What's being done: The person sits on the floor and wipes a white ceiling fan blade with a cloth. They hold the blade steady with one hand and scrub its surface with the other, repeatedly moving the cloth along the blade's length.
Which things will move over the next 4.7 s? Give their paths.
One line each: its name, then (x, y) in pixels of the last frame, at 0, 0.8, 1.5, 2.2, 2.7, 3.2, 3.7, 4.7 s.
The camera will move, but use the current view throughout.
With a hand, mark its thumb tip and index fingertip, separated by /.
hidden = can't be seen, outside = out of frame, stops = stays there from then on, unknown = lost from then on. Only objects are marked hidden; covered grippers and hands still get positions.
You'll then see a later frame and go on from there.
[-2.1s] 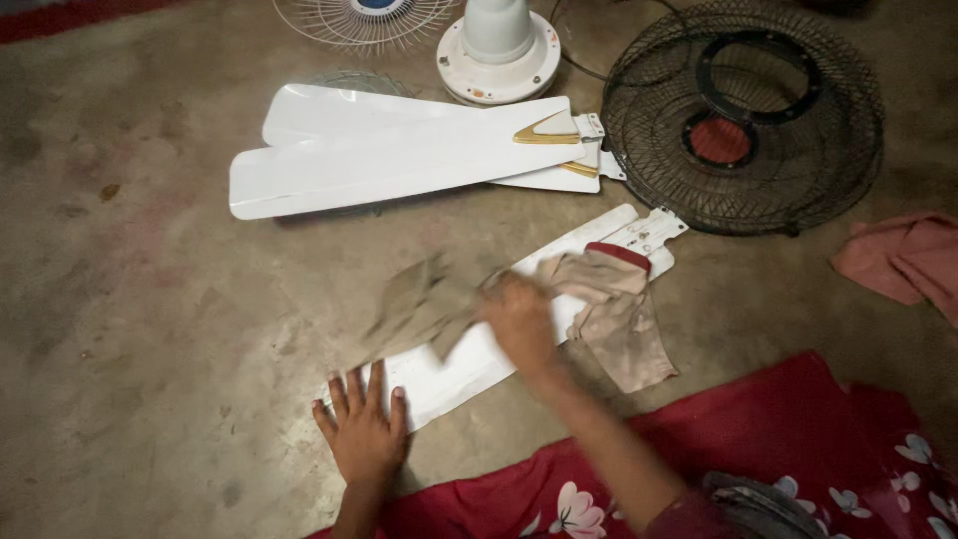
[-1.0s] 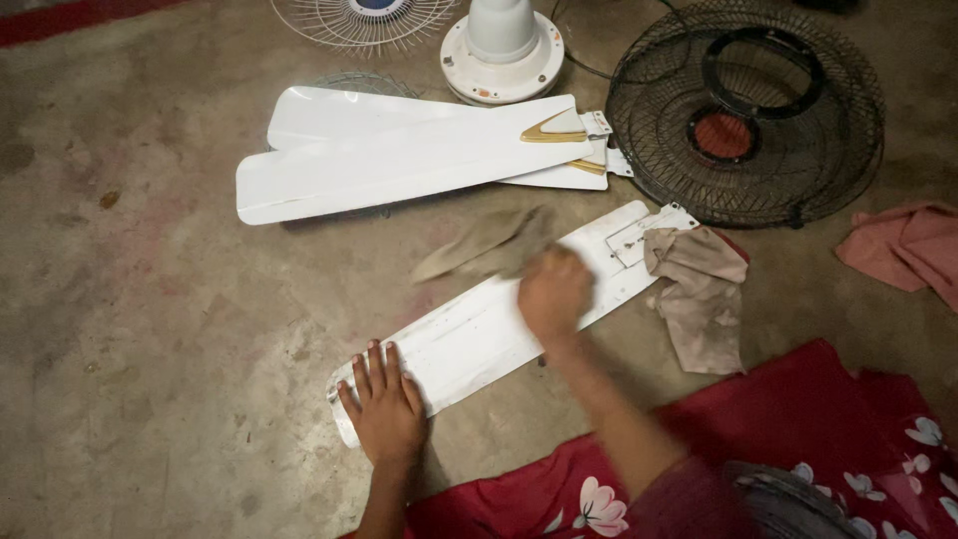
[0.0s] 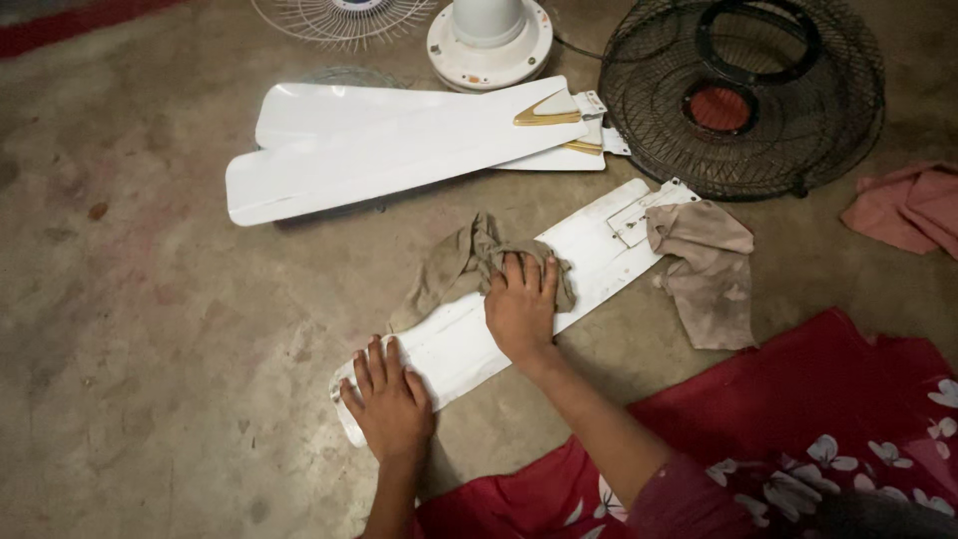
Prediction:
white ceiling fan blade: (506, 307) (504, 302) (516, 288) (516, 287) (519, 290) (512, 282) (495, 277) (494, 269)
olive-grey cloth: (482, 266) (487, 258) (493, 274) (444, 289) (408, 331) (537, 224) (529, 225) (522, 222)
left hand: (408, 373)/(387, 340) (407, 364)/(386, 331) (404, 353)/(379, 327) (402, 355)/(387, 347) (397, 368)/(385, 361) (392, 339)/(369, 313) (381, 331)/(361, 306) (374, 319)/(350, 297)
right hand: (494, 287)/(500, 274) (488, 297)/(489, 263) (521, 265)/(521, 251) (476, 307)/(461, 286) (426, 365)/(419, 335) (549, 259)/(557, 225) (544, 265)/(552, 232) (535, 255)/(546, 234)

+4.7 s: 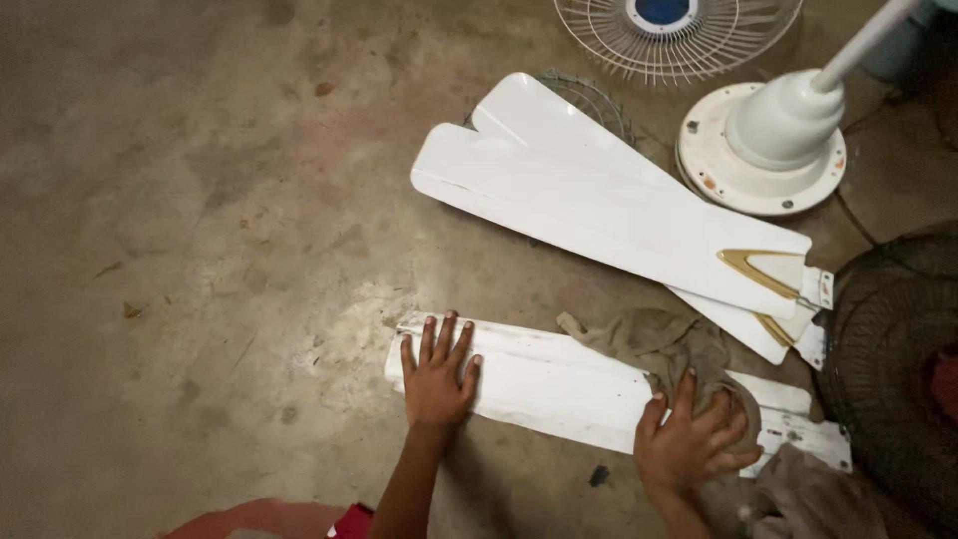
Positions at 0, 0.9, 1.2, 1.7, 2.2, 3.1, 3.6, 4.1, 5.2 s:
white ceiling fan blade: (614, 394) (618, 410) (613, 401) (625, 400) (622, 403) (612, 397) (612, 420) (611, 424) (619, 450)
olive-grey cloth: (672, 355) (602, 359) (574, 383) (543, 372) (611, 370) (606, 371) (602, 410) (680, 427) (610, 424)
left hand: (474, 360)/(466, 324) (474, 371)/(468, 334) (468, 373)/(467, 331) (475, 377)/(467, 366) (472, 365)/(464, 328) (467, 363)/(462, 328) (479, 400)/(465, 356) (489, 414)/(469, 368) (478, 432)/(410, 395)
right hand: (663, 397)/(689, 384) (596, 405)/(609, 385) (613, 414)/(622, 414) (547, 416)/(558, 390) (622, 406)/(629, 375) (622, 407)/(628, 378) (608, 437)/(630, 423) (676, 450)/(696, 437) (616, 466)/(624, 452)

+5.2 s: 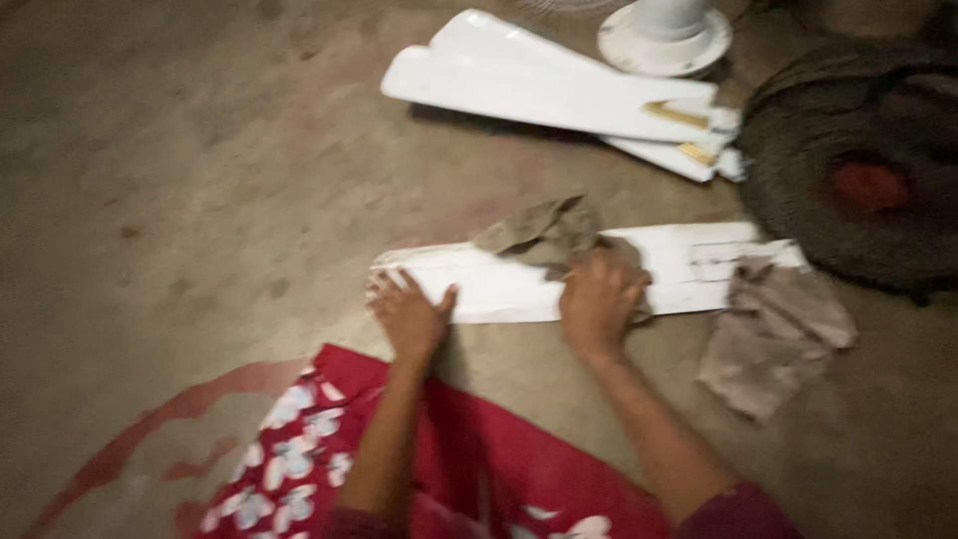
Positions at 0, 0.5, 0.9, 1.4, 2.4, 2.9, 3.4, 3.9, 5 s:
white ceiling fan blade: (581, 277) (578, 268) (584, 261) (588, 267) (576, 264) (582, 262) (597, 276) (623, 289) (636, 286)
olive-grey cloth: (566, 244) (556, 269) (591, 253) (591, 259) (601, 238) (595, 249) (613, 260) (540, 292) (489, 304)
left hand: (458, 285)/(394, 264) (465, 295)/(405, 272) (473, 289)/(413, 269) (474, 292)/(415, 269) (457, 284)/(406, 265) (457, 296)/(393, 288) (431, 301)/(406, 311) (452, 344)/(431, 353) (456, 355)/(444, 323)
right hand: (576, 277)/(582, 269) (587, 303)/(585, 286) (612, 291)/(614, 262) (612, 295)/(614, 268) (590, 270)/(607, 245) (623, 286)/(627, 261) (607, 298)/(620, 275) (579, 310)/(585, 302) (456, 338)/(467, 323)

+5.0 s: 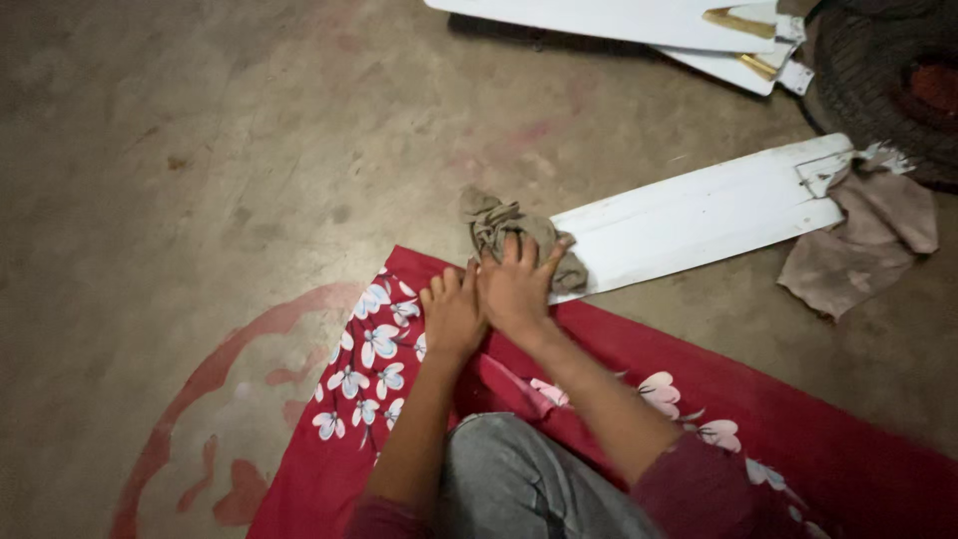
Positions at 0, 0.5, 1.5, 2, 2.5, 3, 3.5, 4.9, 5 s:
olive-grey cloth: (516, 240) (648, 215) (522, 244) (619, 239) (661, 222) (519, 245) (562, 250) (521, 241) (565, 233)
left hand: (482, 289)/(471, 258) (487, 289)/(469, 254) (482, 289)/(463, 251) (487, 290)/(467, 256) (485, 286)/(468, 273) (481, 288)/(459, 284) (485, 284)/(466, 264) (484, 284)/(462, 276) (483, 283)/(460, 277)
right hand: (483, 273)/(494, 259) (678, 227)/(686, 188) (471, 255)/(478, 248) (561, 224)/(566, 215) (600, 211)/(601, 207) (485, 262)/(478, 252) (519, 243)/(526, 236) (494, 258)/(482, 252) (527, 244)/(521, 240)

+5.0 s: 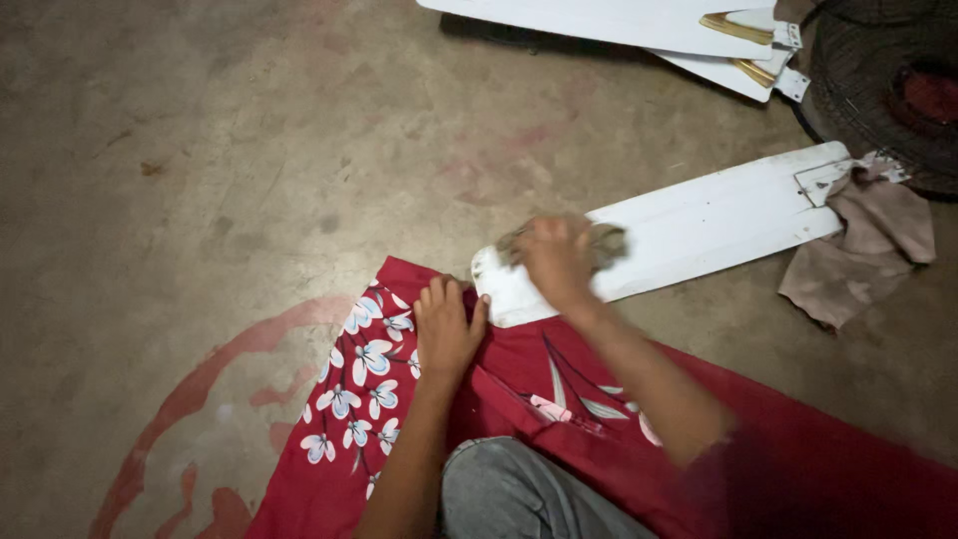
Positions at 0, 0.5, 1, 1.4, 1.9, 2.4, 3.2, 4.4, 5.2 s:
olive-grey cloth: (566, 246) (517, 253) (620, 233) (594, 220) (522, 246) (567, 265) (583, 294) (534, 271) (543, 260)
left hand: (484, 298)/(460, 292) (480, 303)/(462, 288) (483, 297)/(466, 287) (481, 296)/(464, 286) (483, 295)/(465, 284) (482, 293)/(468, 283) (486, 299)/(471, 287) (470, 298)/(468, 282) (469, 289)/(457, 268)
right hand: (527, 257)/(520, 253) (476, 275)/(468, 261) (565, 225)/(559, 221) (551, 215)/(543, 213) (482, 259)/(476, 250) (542, 260)/(557, 233) (547, 326)/(532, 312) (506, 314)/(494, 303) (511, 284)/(485, 271)

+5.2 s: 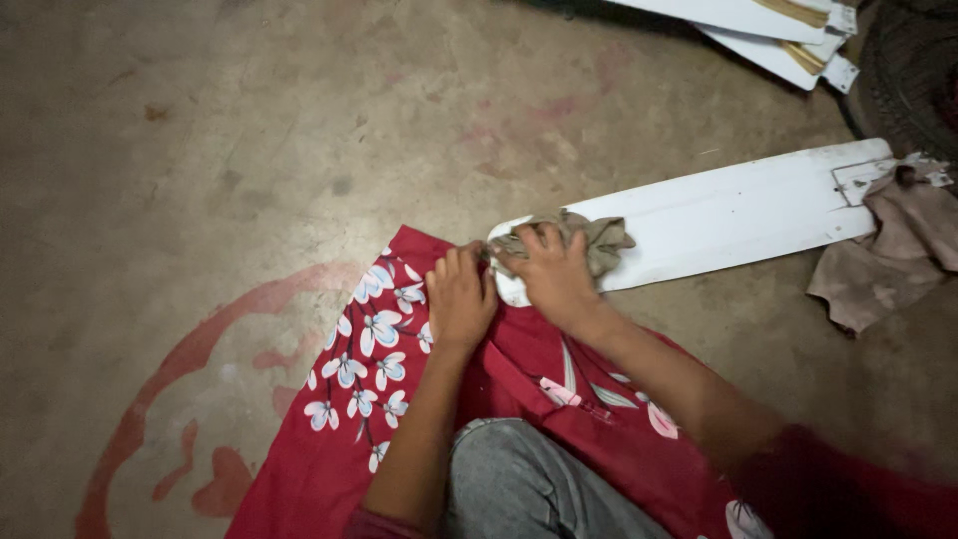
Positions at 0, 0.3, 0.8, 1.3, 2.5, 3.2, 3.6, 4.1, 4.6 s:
white ceiling fan blade: (698, 220) (692, 216) (693, 225) (698, 218) (685, 244) (664, 236) (651, 248) (630, 266) (635, 270)
olive-grey cloth: (569, 246) (620, 233) (689, 229) (687, 216) (781, 228) (830, 240) (916, 288) outside (830, 269)
left hand: (490, 271)/(478, 247) (489, 272)/(480, 242) (489, 273)/(482, 243) (489, 271)/(484, 241) (608, 293)/(593, 240) (727, 216)/(684, 174) (719, 243)/(675, 191) (694, 262)/(656, 206) (701, 267)/(661, 213)
right hand: (533, 269)/(506, 253) (572, 248)/(552, 240) (637, 235)/(621, 224) (643, 224)/(622, 224) (737, 234)/(713, 221) (785, 254)/(777, 230) (875, 255)/(896, 232) outside (812, 271)/(816, 238)

